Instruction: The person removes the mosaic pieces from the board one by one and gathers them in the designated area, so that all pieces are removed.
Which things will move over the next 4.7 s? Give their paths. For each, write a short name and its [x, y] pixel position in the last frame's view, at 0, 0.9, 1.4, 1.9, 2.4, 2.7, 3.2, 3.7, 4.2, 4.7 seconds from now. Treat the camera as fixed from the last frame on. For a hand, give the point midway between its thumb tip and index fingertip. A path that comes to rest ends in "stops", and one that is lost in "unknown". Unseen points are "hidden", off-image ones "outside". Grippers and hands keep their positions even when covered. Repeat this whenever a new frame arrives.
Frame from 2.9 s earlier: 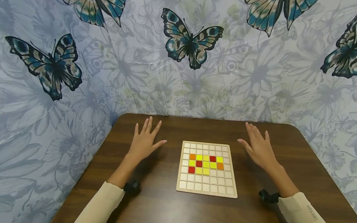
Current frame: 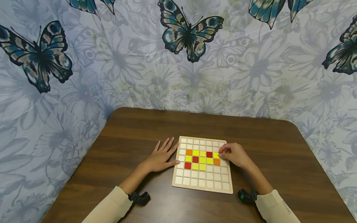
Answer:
yellow square mosaic tile: [216, 155] [216, 155] [216, 156] [216, 156] [216, 156] [217, 156] [218, 154] [226, 147] [236, 143] [241, 143]
right hand: [214, 155] [214, 153] [214, 154] [213, 154] [213, 154] [214, 153] [215, 151] [223, 145] [233, 140] [239, 139]

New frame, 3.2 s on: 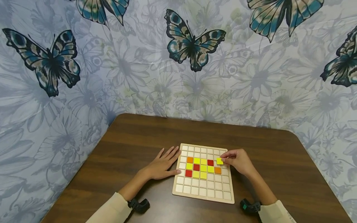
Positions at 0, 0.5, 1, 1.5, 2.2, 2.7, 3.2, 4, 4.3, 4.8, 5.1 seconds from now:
yellow square mosaic tile: [220, 161] [227, 154] [237, 150] [243, 150] [248, 153] [248, 154] [245, 154] stops
right hand: [217, 158] [225, 152] [235, 147] [240, 147] [246, 150] [245, 150] [245, 150] [230, 151] [223, 157] [217, 165] [216, 168]

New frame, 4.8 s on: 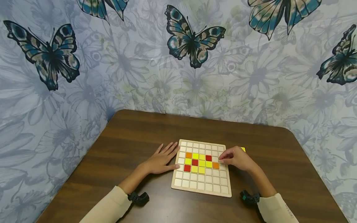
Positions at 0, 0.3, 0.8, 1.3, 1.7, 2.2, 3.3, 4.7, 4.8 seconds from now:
orange square mosaic tile: [215, 165] [215, 165] [216, 166] [216, 165] [216, 166] [216, 165] [225, 149] [239, 146] [241, 145]
right hand: [215, 161] [214, 163] [214, 164] [213, 163] [213, 164] [213, 163] [223, 147] [237, 142] [238, 141]

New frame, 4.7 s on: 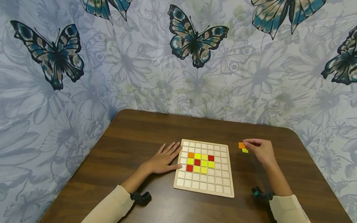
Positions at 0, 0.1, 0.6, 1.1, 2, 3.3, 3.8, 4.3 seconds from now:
orange square mosaic tile: [242, 146] [243, 145] [247, 146] [252, 148] [252, 150] stops
right hand: [239, 142] [240, 141] [245, 142] [249, 143] [250, 146] [252, 144] [249, 138] [241, 137]

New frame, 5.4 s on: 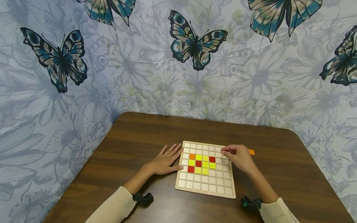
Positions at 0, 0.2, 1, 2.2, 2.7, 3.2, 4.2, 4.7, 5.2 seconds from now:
red square mosaic tile: [212, 159] [212, 159] [212, 159] [213, 159] [213, 159] [214, 157] [227, 149] [232, 147] [236, 146]
right hand: [217, 152] [214, 154] [209, 159] [210, 158] [210, 158] [211, 156] [223, 148] [229, 145] [234, 143]

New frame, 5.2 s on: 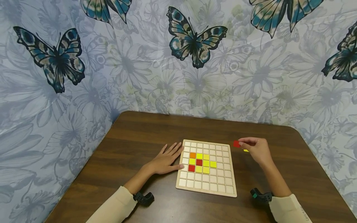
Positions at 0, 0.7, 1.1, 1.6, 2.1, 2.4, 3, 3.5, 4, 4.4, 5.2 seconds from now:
red square mosaic tile: [237, 144] [243, 143] [245, 142] [250, 142] [253, 144] [256, 145] [260, 148] [260, 150] stops
right hand: [235, 142] [241, 139] [244, 139] [248, 139] [251, 141] [254, 141] [257, 144] [258, 147] [257, 147] [256, 147] [253, 140]

